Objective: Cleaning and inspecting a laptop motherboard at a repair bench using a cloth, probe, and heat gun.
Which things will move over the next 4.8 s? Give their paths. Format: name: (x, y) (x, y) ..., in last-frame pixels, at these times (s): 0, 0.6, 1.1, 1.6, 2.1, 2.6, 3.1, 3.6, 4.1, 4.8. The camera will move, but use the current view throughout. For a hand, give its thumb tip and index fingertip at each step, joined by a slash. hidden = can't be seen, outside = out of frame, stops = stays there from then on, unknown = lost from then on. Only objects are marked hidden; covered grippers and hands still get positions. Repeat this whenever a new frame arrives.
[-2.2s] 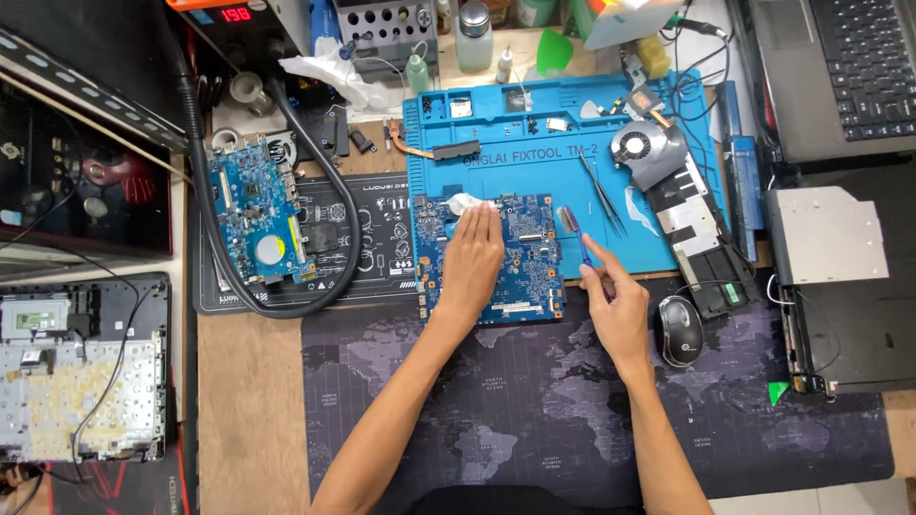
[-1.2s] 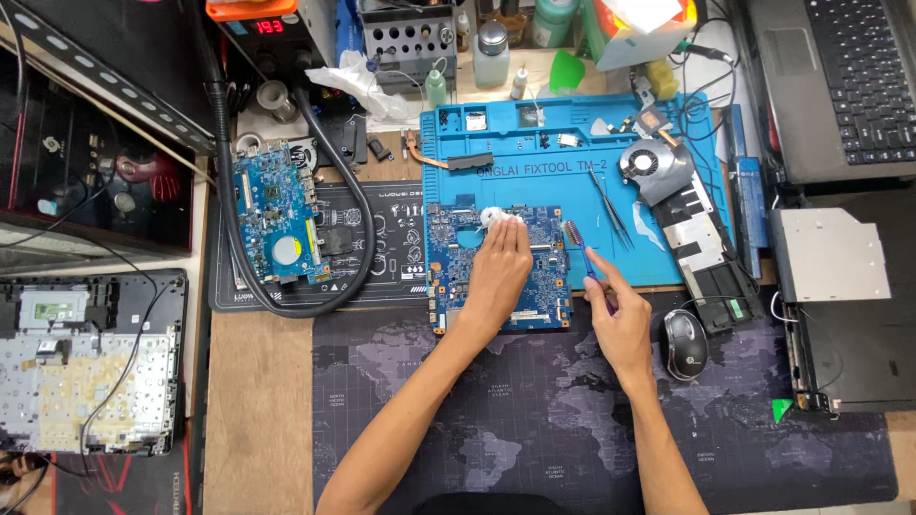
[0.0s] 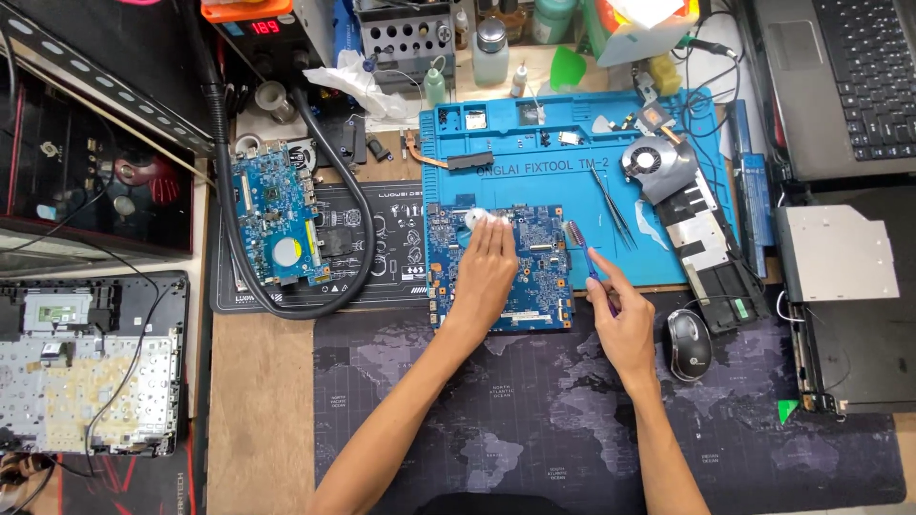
white cleaning tissue wad: (479, 220) (472, 225) (466, 235) (468, 236) (465, 229) (477, 233) (477, 232) (477, 234) (478, 235) (471, 228)
left hand: (496, 257)/(509, 229) (488, 261)/(500, 234) (479, 277)/(496, 245) (485, 279)/(497, 245) (478, 269)/(495, 231) (493, 276)/(509, 244) (495, 267)/(509, 238) (494, 266)/(508, 238) (490, 272)/(507, 242) (485, 261)/(500, 232)

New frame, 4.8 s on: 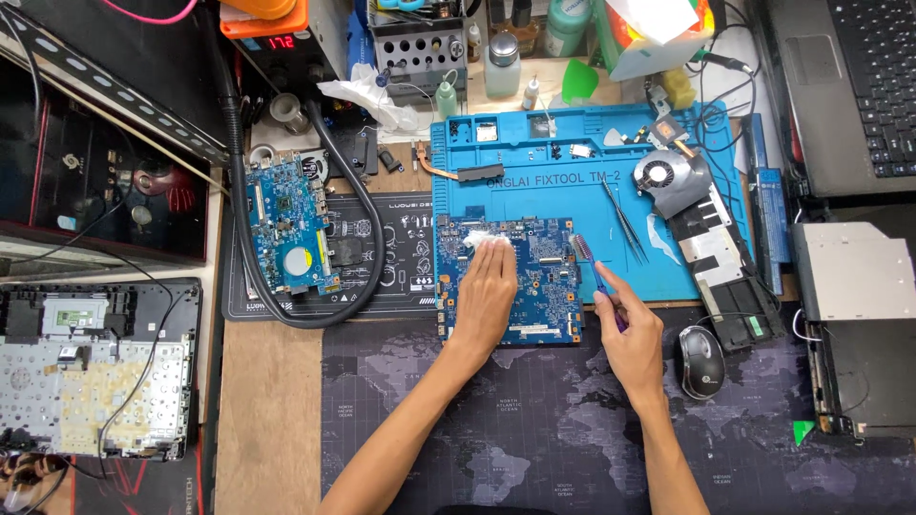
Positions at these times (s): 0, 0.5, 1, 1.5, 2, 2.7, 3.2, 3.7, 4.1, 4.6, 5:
white cleaning tissue wad: (482, 240) (484, 239) (510, 237) (533, 274) (518, 283) (514, 292) (509, 282) (517, 291) (526, 297) (532, 309) (536, 290)
purple toothbrush: (598, 280) (601, 283) (602, 286) (574, 305) (545, 314) (528, 319) (566, 303) (574, 291) (589, 274) (569, 289) (591, 277)
left hand: (496, 273)/(512, 245) (497, 271)/(517, 243) (526, 267)/(537, 247) (513, 273)/(522, 254) (508, 284)/(507, 266) (502, 286)/(500, 272) (495, 277)/(497, 265) (502, 285)/(505, 270) (531, 307)/(522, 290) (546, 320)/(532, 292) (550, 298)/(538, 286)
right hand: (600, 299)/(597, 268) (603, 298)/(598, 268) (603, 298)/(599, 267) (574, 328)/(569, 288) (544, 330)/(533, 295) (530, 334)/(515, 307) (562, 322)/(572, 281) (543, 308)/(553, 274) (556, 295)/(554, 284) (549, 307)/(543, 299) (549, 304)/(556, 282)

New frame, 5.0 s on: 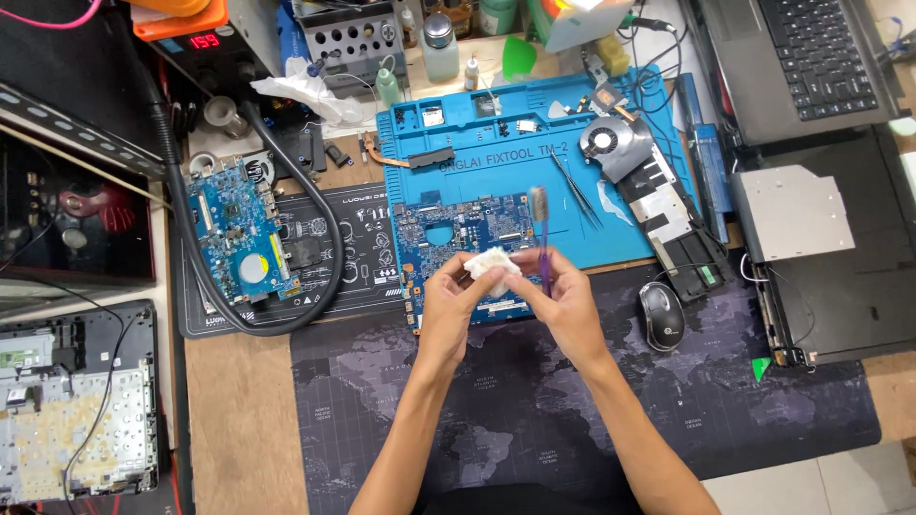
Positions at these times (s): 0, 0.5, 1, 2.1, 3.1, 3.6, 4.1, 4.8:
white cleaning tissue wad: (491, 265) (559, 136) (564, 117) hidden (566, 116) stops
purple toothbrush: (542, 246) (586, 126) (578, 121) (514, 94) (313, 6) (293, 14) (295, 25) hidden
left hand: (506, 272)/(494, 262) (439, 251)/(449, 238) (380, 257)/(393, 249) (362, 219)/(378, 214) stops
right hand: (506, 277)/(510, 255) (568, 151)/(559, 135) (570, 136)/(566, 121) (516, 109)/(509, 105) outside outside (304, 12)/outside (444, 153)/(436, 142)

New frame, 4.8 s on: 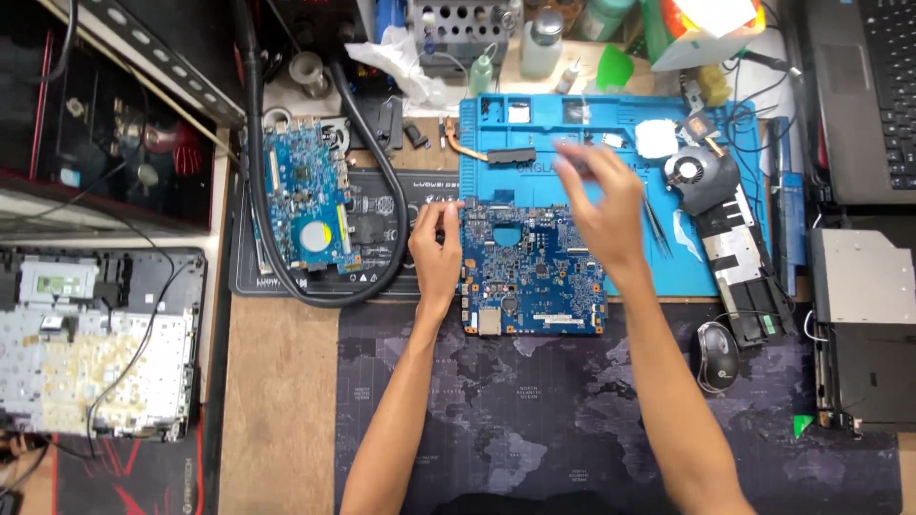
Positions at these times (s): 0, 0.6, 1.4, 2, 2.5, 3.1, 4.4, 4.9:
blue laptop motherboard: (532, 269) (534, 269) (468, 250) (501, 258) (536, 274) stops
left hand: (446, 205)/(462, 206) (507, 296)/(508, 288) (457, 328)/(447, 300) (522, 333)/(505, 299) (587, 345)/(579, 309) (575, 322)/(560, 285) (535, 285)/(533, 256) (542, 289)/(541, 261)
right hand: (560, 159)/(551, 146) (623, 288)/(614, 270) (515, 343)/(485, 328) (613, 289)/(597, 277) (636, 284)/(629, 261) (603, 281)/(610, 249) (578, 257)/(576, 243) (661, 174)/(659, 151)

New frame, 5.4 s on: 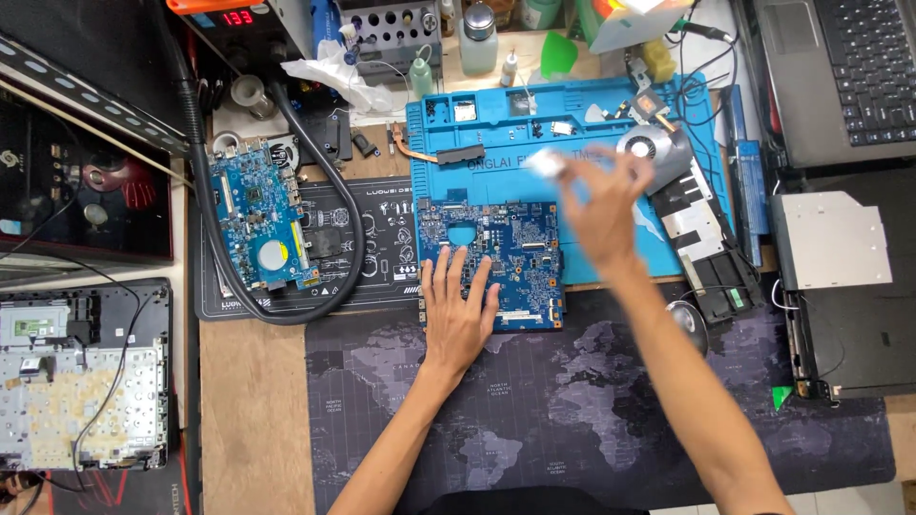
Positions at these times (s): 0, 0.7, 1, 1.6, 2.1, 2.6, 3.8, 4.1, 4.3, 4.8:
white cleaning tissue wad: (544, 164) (484, 230) (485, 228) (487, 227) (485, 227) (482, 226) (481, 240) (516, 201) (511, 202) (496, 211)
left hand: (494, 285)/(488, 260) (495, 266)/(485, 239) (490, 268)/(483, 240) (491, 263)/(484, 239) (492, 264)/(485, 239) (493, 262)/(486, 238) (462, 264)/(459, 231) (441, 252)/(439, 225) stops
right hand: (566, 172)/(559, 168) (497, 268)/(486, 238) (497, 267)/(485, 237) (498, 264)/(485, 236) (498, 266)/(484, 238) (498, 267)/(483, 238) (484, 250)/(486, 238) (530, 204)/(525, 196) (516, 222)/(512, 206) (508, 227)/(503, 215)

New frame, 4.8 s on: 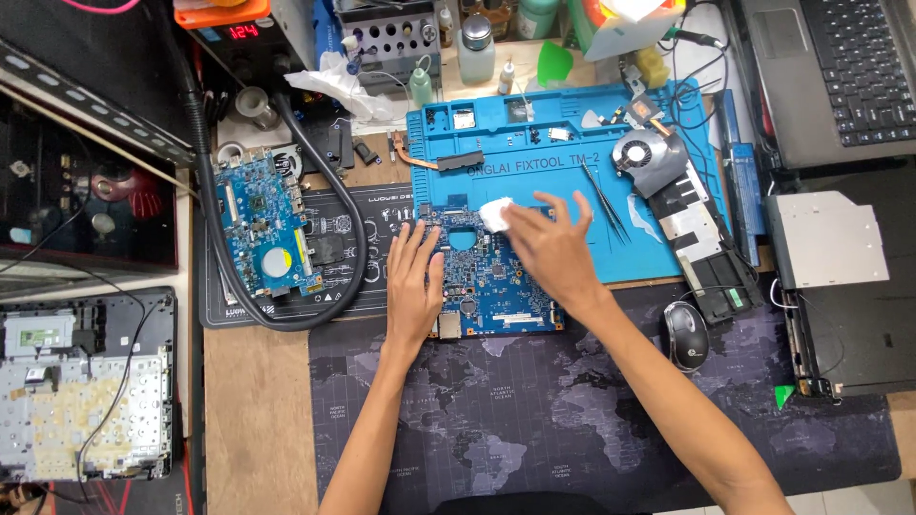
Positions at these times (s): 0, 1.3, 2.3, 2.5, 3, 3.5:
white cleaning tissue wad: (495, 215) (495, 214) (481, 229) (483, 231) (583, 116) (583, 116)
left hand: (441, 255)/(439, 231) (432, 233)/(432, 210) (428, 228)/(431, 205) (429, 229)/(431, 206) (438, 233)/(436, 212) (434, 233)/(430, 205)
right hand: (507, 230)/(502, 219) (509, 225)/(500, 217) (488, 256)/(484, 240) (493, 251)/(484, 238) (585, 243)/(592, 208) (669, 340)/(681, 316)

